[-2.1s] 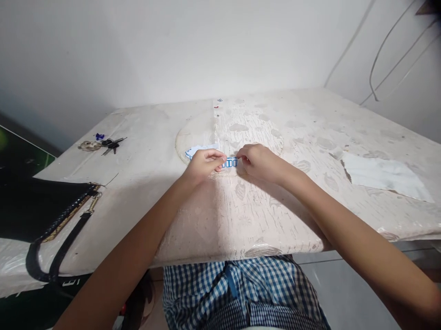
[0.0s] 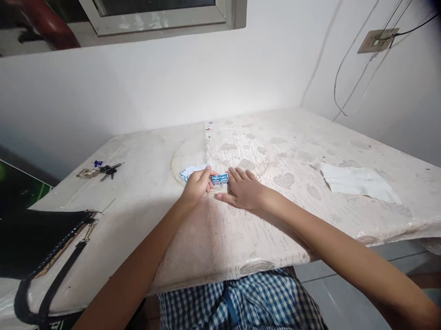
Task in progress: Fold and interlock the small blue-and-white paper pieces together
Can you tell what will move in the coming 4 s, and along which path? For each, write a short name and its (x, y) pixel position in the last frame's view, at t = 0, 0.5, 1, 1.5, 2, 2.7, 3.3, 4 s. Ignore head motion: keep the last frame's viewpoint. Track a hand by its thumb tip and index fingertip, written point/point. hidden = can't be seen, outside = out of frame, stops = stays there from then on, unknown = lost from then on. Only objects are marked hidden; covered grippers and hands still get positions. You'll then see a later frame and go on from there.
left hand: (212, 165)/(218, 176) (214, 170)/(218, 179) (214, 170)/(218, 180) (213, 169)/(217, 181) (217, 176)/(219, 182) (223, 181)/(223, 181) (218, 180)/(222, 179) (213, 181)/(219, 183)
right hand: (217, 194)/(227, 172) (226, 197)/(229, 174) (221, 191)/(225, 190) (219, 183)/(222, 176) (221, 182)/(223, 177) (228, 181)/(225, 181) (229, 183)/(218, 177) (225, 190)/(214, 171)

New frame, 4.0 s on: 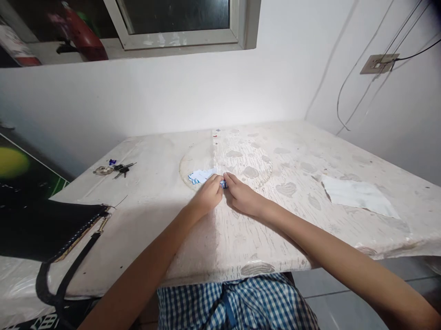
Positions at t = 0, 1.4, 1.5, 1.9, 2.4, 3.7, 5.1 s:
left hand: (219, 185)/(225, 187) (225, 172)/(231, 181) (225, 173)/(232, 181) (227, 173)/(230, 183) (227, 176)/(229, 185) (223, 172)/(229, 174) (222, 173)/(226, 176)
right hand: (230, 193)/(221, 175) (229, 178)/(225, 174) (229, 179)/(225, 175) (228, 179)/(227, 177) (229, 181)/(225, 175) (222, 190)/(215, 168) (219, 192)/(213, 174)

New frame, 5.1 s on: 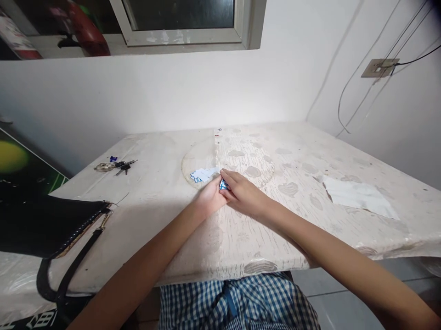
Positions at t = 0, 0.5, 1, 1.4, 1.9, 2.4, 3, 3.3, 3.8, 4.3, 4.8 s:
blue-and-white folded paper strip: (223, 184) (221, 187) (224, 180) (230, 177) (226, 182) (227, 183) (228, 182) (228, 183) (227, 181) (227, 174) (179, 149)
right hand: (223, 191)/(217, 172) (223, 191)/(216, 178) (226, 182)/(222, 169) (234, 177)/(228, 168) (235, 184)/(225, 180) (234, 184)/(224, 180) (232, 184)/(224, 180) (234, 183)/(228, 183) (234, 183)/(227, 179) (232, 174)/(231, 159) (227, 169)/(222, 160)

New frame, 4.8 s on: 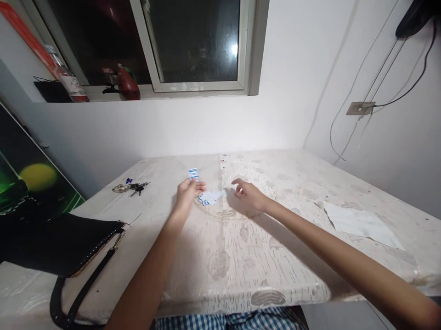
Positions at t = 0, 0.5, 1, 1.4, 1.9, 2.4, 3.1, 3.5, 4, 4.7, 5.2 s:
blue-and-white folded paper strip: (194, 174) (185, 176) (226, 196) (228, 195) (229, 192) (229, 192) (235, 195) (235, 196) (234, 194) (235, 195) (233, 202)
small blue-and-white paper piece: (216, 195) (216, 195) (230, 190) (230, 190) (230, 188) (230, 188) (237, 191) (236, 192) (236, 190) (238, 190) (236, 197)
left hand: (199, 180)/(201, 182) (191, 179)/(194, 181) (229, 196)/(230, 202) (233, 196)/(235, 200) (233, 192)/(236, 192) (233, 193)/(237, 193) (240, 201)/(243, 196) (239, 201)/(243, 195) (240, 200)/(243, 194) (239, 198)/(242, 197) (233, 193)/(239, 204)
right hand: (234, 193)/(230, 184) (223, 195)/(218, 192) (235, 193)/(234, 191) (233, 197)/(228, 195) (234, 194)/(228, 192) (235, 193)/(231, 183) (238, 190)/(235, 186) (238, 191)/(234, 187) (236, 191)/(236, 188) (236, 193)/(237, 182) (235, 199)/(231, 193)

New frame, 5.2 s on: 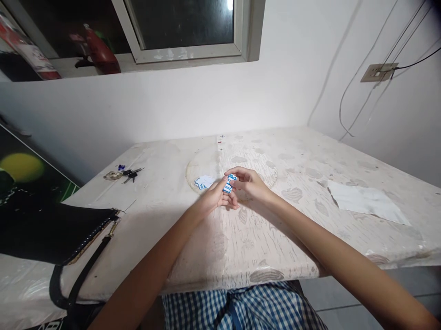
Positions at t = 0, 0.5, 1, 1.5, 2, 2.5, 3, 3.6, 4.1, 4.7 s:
right hand: (230, 182)/(227, 176) (229, 186)/(225, 178) (225, 195)/(219, 172) (226, 193)/(218, 181) (224, 193)/(218, 176) (226, 191)/(218, 170) (227, 189)/(220, 169) stops

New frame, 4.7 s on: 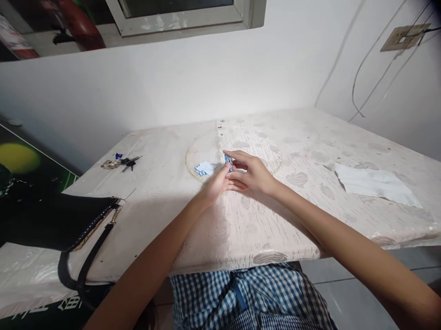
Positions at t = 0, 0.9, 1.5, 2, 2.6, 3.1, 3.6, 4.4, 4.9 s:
blue-and-white folded paper strip: (229, 165) (231, 165) (235, 170) (229, 179) (167, 163) (173, 162) (194, 168) (224, 178) (225, 178)
small blue-and-white paper piece: hidden hidden hidden hidden (198, 168) (198, 167) (218, 152) (225, 172) (225, 173)
left hand: (232, 160)/(238, 173) (236, 164)/(242, 181) (234, 163)/(247, 184) (242, 178)/(240, 178) (172, 154)/(165, 152) (178, 153)/(174, 152) (200, 158)/(196, 157) (226, 167)/(227, 167) (227, 164)/(229, 170)
right hand: (228, 174)/(221, 151) (237, 167)/(226, 154) (238, 169)/(229, 164) (237, 176)/(226, 168) (201, 169)/(204, 170) (207, 167)/(201, 163) (219, 155)/(213, 144) (226, 168)/(225, 165) (228, 167)/(227, 167)

